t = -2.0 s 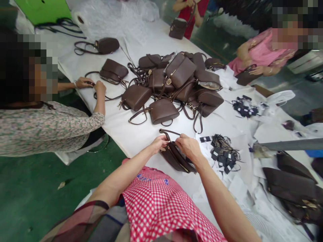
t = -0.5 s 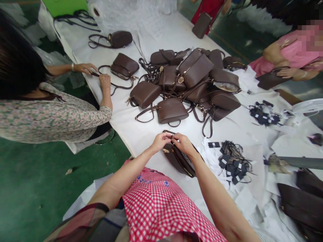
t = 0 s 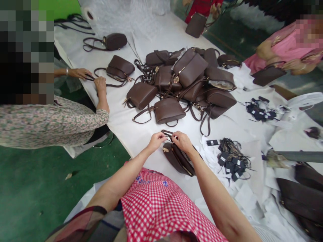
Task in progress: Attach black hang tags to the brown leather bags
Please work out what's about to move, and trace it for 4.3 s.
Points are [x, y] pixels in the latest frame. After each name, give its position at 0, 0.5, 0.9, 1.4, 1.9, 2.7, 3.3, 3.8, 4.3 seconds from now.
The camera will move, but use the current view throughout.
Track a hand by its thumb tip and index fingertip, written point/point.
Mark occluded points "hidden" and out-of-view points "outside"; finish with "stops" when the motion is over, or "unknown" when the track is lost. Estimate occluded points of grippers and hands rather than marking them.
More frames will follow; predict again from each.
brown leather bag with strap: [179, 159] [178, 161] [185, 157] [179, 161] [179, 162] [175, 156] [198, 174] [200, 179] [186, 171]
black hang tag: hidden [170, 147] [169, 142] [169, 136] [164, 142] [157, 151] [172, 158] [173, 163] [165, 156]
left hand: [168, 139]/[166, 140] [168, 136]/[166, 137] [165, 134]/[163, 136] [163, 135]/[164, 134] [167, 140]/[167, 139] [173, 136]/[172, 137] [182, 137]/[185, 139] [204, 130]/[203, 135] [204, 140]/[195, 144]
right hand: [172, 138]/[171, 139] [179, 151]/[172, 147] [169, 149]/[167, 148] [168, 136]/[165, 137] [167, 143]/[168, 142] [173, 161]/[176, 158] [213, 164]/[214, 166] [225, 167]/[217, 170] [193, 152]/[190, 151]

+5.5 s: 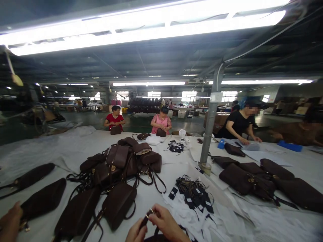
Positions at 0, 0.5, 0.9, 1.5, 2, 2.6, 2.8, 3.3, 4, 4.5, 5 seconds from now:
brown leather bag with strap: [161, 238] outside outside outside outside outside outside outside outside outside outside
left hand: [143, 221]/[142, 223] [135, 214]/[133, 223] [147, 224]/[150, 226] [146, 221]/[145, 232] [124, 210]/[125, 220] [143, 212]/[145, 224] [147, 223]/[146, 226] outside [148, 224]/[144, 226] stops
right hand: [150, 220]/[151, 218] [166, 234]/[166, 239] [148, 207]/[150, 209] [153, 225]/[151, 229] [164, 220]/[162, 223] [147, 219]/[150, 221] [146, 213]/[149, 214] [153, 237]/[149, 232] [189, 239]/[192, 241] outside outside

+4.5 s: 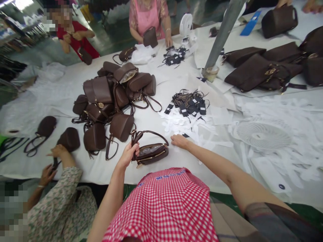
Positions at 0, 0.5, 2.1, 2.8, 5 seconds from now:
brown leather bag with strap: [152, 153] [150, 155] [147, 150] [141, 162] hidden
white paper strip: [173, 139] [179, 152] hidden hidden [144, 152]
left hand: [139, 144]/[138, 145] [138, 145]/[137, 145] [140, 151]/[141, 142] [136, 149]/[140, 145] unknown
right hand: [174, 143]/[175, 145] [172, 145]/[175, 145] [134, 150]/[137, 150] [140, 157]/[141, 154] [141, 150]/[142, 147]

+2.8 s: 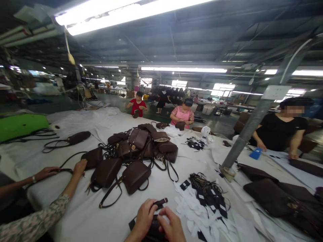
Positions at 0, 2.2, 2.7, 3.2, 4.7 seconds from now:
white paper strip: hidden [162, 217] [163, 225] hidden [157, 202]
right hand: [158, 220]/[158, 218] [162, 211]/[159, 210] [166, 220]/[163, 223] [169, 215]/[169, 219] [156, 201]/[163, 214]

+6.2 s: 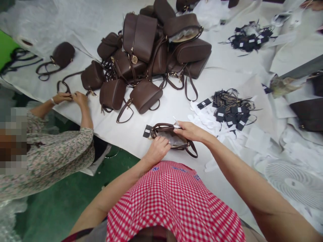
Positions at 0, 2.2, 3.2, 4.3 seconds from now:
left hand: [170, 146]/[167, 148] [167, 143]/[166, 145] [181, 133]/[184, 131] [160, 127]/[157, 125]
right hand: [174, 131]/[174, 132] [168, 139]/[166, 138] [184, 131]/[182, 128] [192, 138]/[190, 136]

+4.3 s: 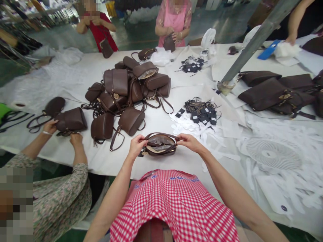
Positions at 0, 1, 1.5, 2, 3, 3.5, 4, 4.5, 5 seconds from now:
brown leather bag with strap: [161, 145] [158, 146] [154, 147] [149, 149] [164, 153] [169, 149] stops
left hand: [148, 141]/[146, 141] [172, 149]/[176, 144] [171, 152]/[172, 149] [165, 150]/[166, 151] [148, 148]/[147, 150] [157, 158]/[156, 156] [156, 151]/[159, 149] [154, 152]/[156, 147] [159, 156]/[161, 151]
right hand: [176, 143]/[176, 142] [178, 145]/[177, 141] [169, 152]/[167, 151] [161, 155]/[157, 149] [181, 153]/[182, 150] [174, 152]/[174, 151] [161, 155]/[162, 150] [159, 152]/[161, 149] [164, 150]/[164, 150]

